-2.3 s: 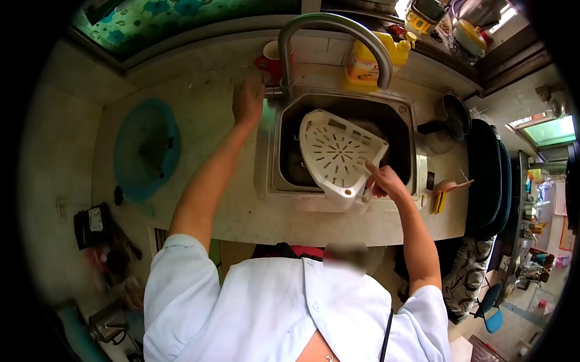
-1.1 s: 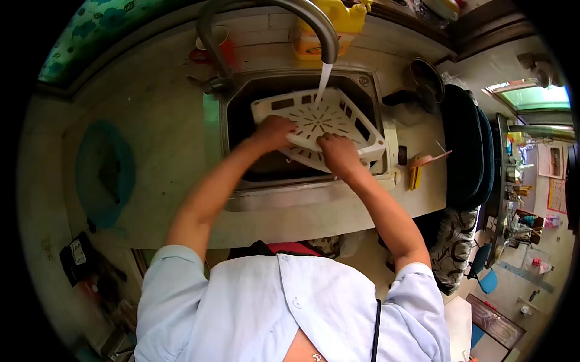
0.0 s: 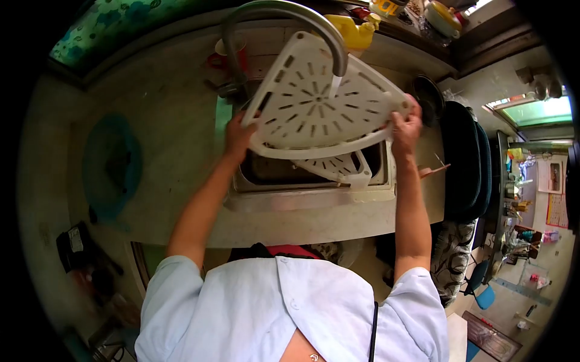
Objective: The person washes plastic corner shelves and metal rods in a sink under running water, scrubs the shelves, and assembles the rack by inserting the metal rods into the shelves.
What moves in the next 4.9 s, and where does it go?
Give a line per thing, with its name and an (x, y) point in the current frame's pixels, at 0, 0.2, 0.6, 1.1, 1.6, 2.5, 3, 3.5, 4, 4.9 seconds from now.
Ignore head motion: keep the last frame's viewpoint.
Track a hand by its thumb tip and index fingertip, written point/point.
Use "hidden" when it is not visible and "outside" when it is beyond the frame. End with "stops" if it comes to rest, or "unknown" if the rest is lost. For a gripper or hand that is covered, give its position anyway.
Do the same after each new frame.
white plastic corner shelf: (321, 101) (350, 98) (375, 107) (378, 111) (376, 120) (360, 125) (309, 129) (307, 138) (327, 145) (285, 153)
metal faucet lever: (213, 87) (213, 87) (213, 87) (213, 87) (213, 87) (213, 87) (213, 87) (213, 87) (225, 95) (213, 86)
left hand: (247, 127)/(249, 117) (288, 117)/(280, 115) (327, 125)/(324, 122) (314, 118)/(300, 93) (311, 116)/(305, 110) (315, 119)/(317, 121) (253, 93)/(268, 89) (272, 122)/(275, 125) (217, 113)/(201, 105) (111, 206)/(119, 203)
right hand: (383, 112)/(393, 96) (421, 108)/(437, 93) (439, 137)/(465, 128) (435, 163)/(459, 150) (434, 167)/(458, 153) (410, 171)/(438, 151) (322, 172)/(308, 171) (308, 195)/(290, 179) (359, 177)/(351, 151) (340, 191)/(310, 176)

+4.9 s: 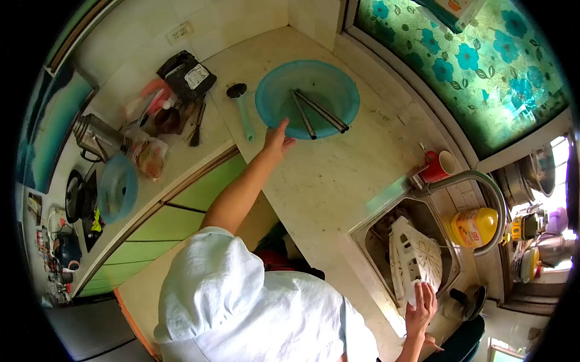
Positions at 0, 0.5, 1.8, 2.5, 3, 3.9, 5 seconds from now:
white plastic corner shelf: (412, 258) (411, 247) (349, 176) (389, 188) stops
white plastic corner shelf: (432, 276) (432, 276) (432, 276) (415, 253) (346, 183) stops
bunch of metal rods: (316, 112) (316, 112) (312, 102) (319, 116) (358, 146) (402, 248) (396, 265)
left hand: (284, 120)/(284, 125) (287, 88)/(270, 67) (313, 107)/(320, 104) (313, 119)/(317, 117) (348, 152)/(357, 149) (405, 255)/(404, 251) (401, 277)/(400, 274)
right hand: (415, 306)/(421, 286) (400, 298)/(408, 277) (295, 198)/(302, 179) (409, 300)/(416, 291) (343, 222)/(348, 208) (420, 258)/(422, 255) (425, 255)/(430, 254)

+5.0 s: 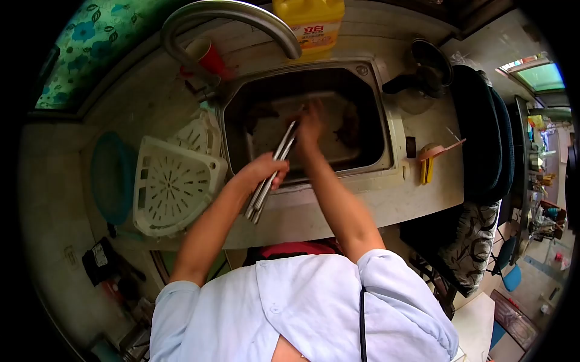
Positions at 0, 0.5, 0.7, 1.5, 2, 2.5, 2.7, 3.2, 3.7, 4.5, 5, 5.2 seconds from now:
bunch of metal rods: (275, 169) (283, 167) (286, 151) (279, 172) (287, 160) (290, 168) (291, 171) (283, 164) (280, 154) (280, 157) (279, 152) (287, 155)
metal rod: hidden hidden hidden hidden hidden hidden hidden hidden hidden (285, 164) (324, 131) (324, 131)
brownish dishcloth: (349, 127) (337, 118) (333, 115) (310, 100) (332, 99) (324, 109) (329, 107) (294, 121) (314, 129) (315, 119) (347, 126) (299, 127)
left hand: (287, 174)/(285, 172) (296, 178)/(296, 174) (294, 160)/(288, 155) (278, 162)/(291, 172) (296, 176)/(293, 166) (288, 184)/(284, 157) (304, 181)/(303, 170) (296, 165)/(291, 158) (289, 154)/(292, 152) (293, 157)/(295, 165) (292, 153)/(291, 151) (298, 157)/(296, 158)
right hand: (303, 110)/(311, 99) (319, 100)/(311, 104) (332, 110)/(317, 107) (323, 84)/(319, 85) (341, 88)/(324, 93) (327, 96)/(329, 95) (343, 91)/(331, 98) (284, 117)/(305, 111) (332, 98)/(316, 102) (313, 104)/(310, 109) (337, 116)/(340, 122) (305, 117)/(304, 121)

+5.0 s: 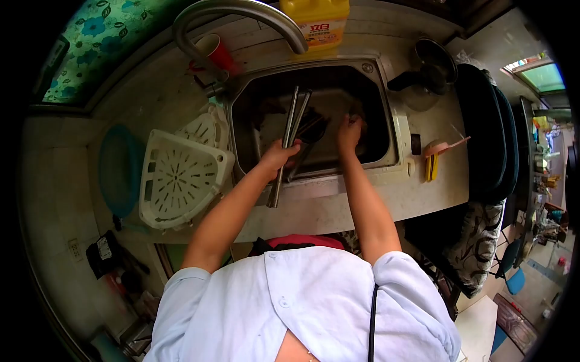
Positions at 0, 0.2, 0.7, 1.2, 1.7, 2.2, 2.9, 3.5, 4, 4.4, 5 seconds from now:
bunch of metal rods: (286, 145) (294, 148) (279, 149) (272, 159) (272, 167) (230, 131) (284, 149) (305, 156) (296, 147) (289, 133) (313, 141)
metal rod: hidden hidden (306, 116) (300, 138) (302, 143) (287, 115) (296, 147) (296, 156) (297, 140) (300, 143) (304, 140)
brownish dishcloth: (353, 122) (307, 122) (306, 119) (325, 110) (324, 107) (313, 122) (301, 142) (313, 121) (305, 124) (305, 130) (316, 113)
left hand: (299, 146)/(298, 144) (305, 149)/(303, 151) (293, 144)/(294, 151) (286, 150)/(289, 161) (286, 162)/(290, 175) (243, 121)/(248, 122) (290, 155)/(290, 154) (291, 168)/(288, 161) (289, 161)/(285, 161) (296, 155)/(295, 158) (290, 166)/(283, 156)
right hand: (343, 111)/(347, 118) (312, 111)/(311, 115) (300, 106)/(300, 113) (316, 96)/(313, 105) (325, 90)/(322, 97) (309, 117)/(316, 118) (297, 125)/(290, 131) (302, 117)/(303, 124) (323, 107)/(313, 114) (313, 109)/(314, 119) (307, 107)/(306, 113)

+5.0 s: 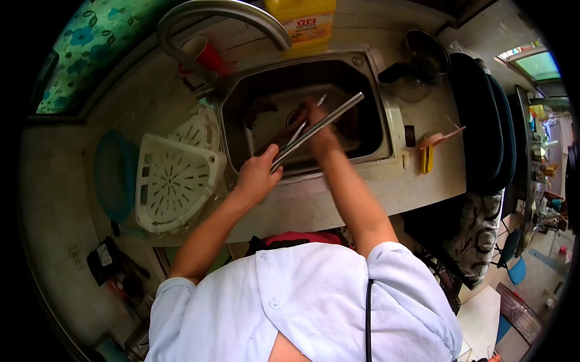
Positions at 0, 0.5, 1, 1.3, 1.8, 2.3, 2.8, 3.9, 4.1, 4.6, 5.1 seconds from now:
bunch of metal rods: (304, 138) (269, 144) (280, 127) (256, 105) (261, 130) (295, 132) (271, 143) (264, 160) (253, 161) (255, 133) (270, 131)
metal rod: (326, 119) (326, 119) (326, 119) (326, 119) (326, 119) (326, 119) (326, 119) (326, 119) (326, 119) (313, 127) (300, 100)
metal rod: (295, 138) (282, 151) (293, 138) (315, 118) (277, 137) (290, 145) (283, 147) (278, 161) (266, 159) hidden hidden
brownish dishcloth: (306, 110) (313, 111) (301, 120) (318, 98) (284, 138) (306, 121) (299, 117) (321, 120) (334, 126) (328, 122) (295, 123)
left hand: (282, 165)/(274, 155) (278, 156)/(277, 165) (286, 143)/(287, 157) (273, 136)/(270, 144) (266, 146)/(267, 155) (288, 162)/(282, 170) (277, 148)/(281, 164) (262, 158)/(273, 168) (246, 165)/(259, 174) (268, 157)/(267, 152) (287, 142)/(287, 146)
right hand: (297, 104)/(296, 111) (316, 96)/(313, 103) (318, 97)/(302, 108) (303, 97)/(304, 108) (291, 140)/(281, 129) (303, 108)/(298, 110) (294, 110)/(291, 117) (322, 105)/(317, 106) (338, 105)/(332, 106) (315, 116)/(319, 114) (292, 103)/(284, 114)

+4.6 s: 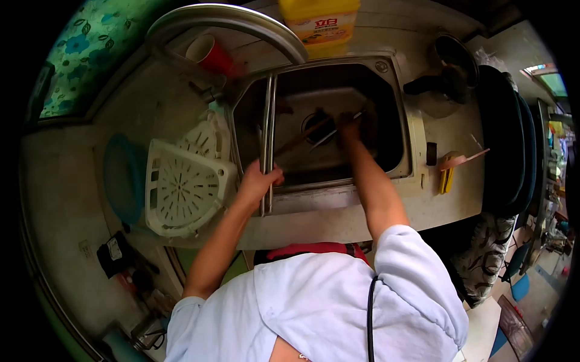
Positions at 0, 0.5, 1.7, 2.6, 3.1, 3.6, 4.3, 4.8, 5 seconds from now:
bunch of metal rods: (267, 145) (283, 145) (284, 172) (282, 153) (308, 130) (276, 164) (324, 143) (311, 138) (325, 133)
metal rod: (330, 135) (316, 129) (307, 189) (289, 205) (299, 167) (292, 190) hidden hidden hidden
brownish dishcloth: (346, 125) (311, 134) (335, 115) (307, 154) (311, 147) (343, 116) hidden hidden hidden
left hand: (280, 172)/(280, 166) (301, 157)/(301, 161) (289, 185)/(285, 191) (277, 167)/(285, 176) (300, 171)/(294, 165) (288, 188)/(290, 188) (302, 179)/(295, 174) (314, 169)/(313, 166) (294, 159)/(296, 154)
right hand: (333, 119)/(337, 116) (308, 113)/(299, 124) (358, 101)/(342, 107) (309, 168)/(301, 159) (305, 135)/(299, 131) (346, 99)/(342, 104) (332, 112)/(332, 103) (338, 96)/(315, 94) (334, 89)/(320, 84)

